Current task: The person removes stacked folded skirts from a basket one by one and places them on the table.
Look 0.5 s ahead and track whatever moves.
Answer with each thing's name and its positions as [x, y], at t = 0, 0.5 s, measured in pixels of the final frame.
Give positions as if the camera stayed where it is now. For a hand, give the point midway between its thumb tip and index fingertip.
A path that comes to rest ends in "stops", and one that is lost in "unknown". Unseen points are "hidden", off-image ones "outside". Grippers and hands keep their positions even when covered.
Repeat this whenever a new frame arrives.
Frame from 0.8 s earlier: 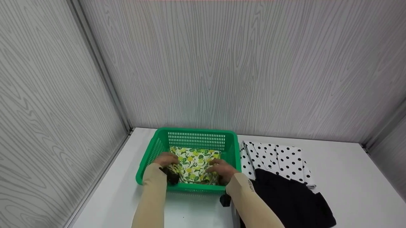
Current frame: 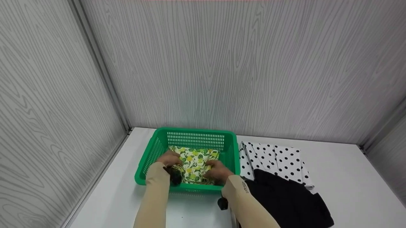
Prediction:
left hand: [179, 156] [177, 147]
right hand: [202, 166] [207, 158]

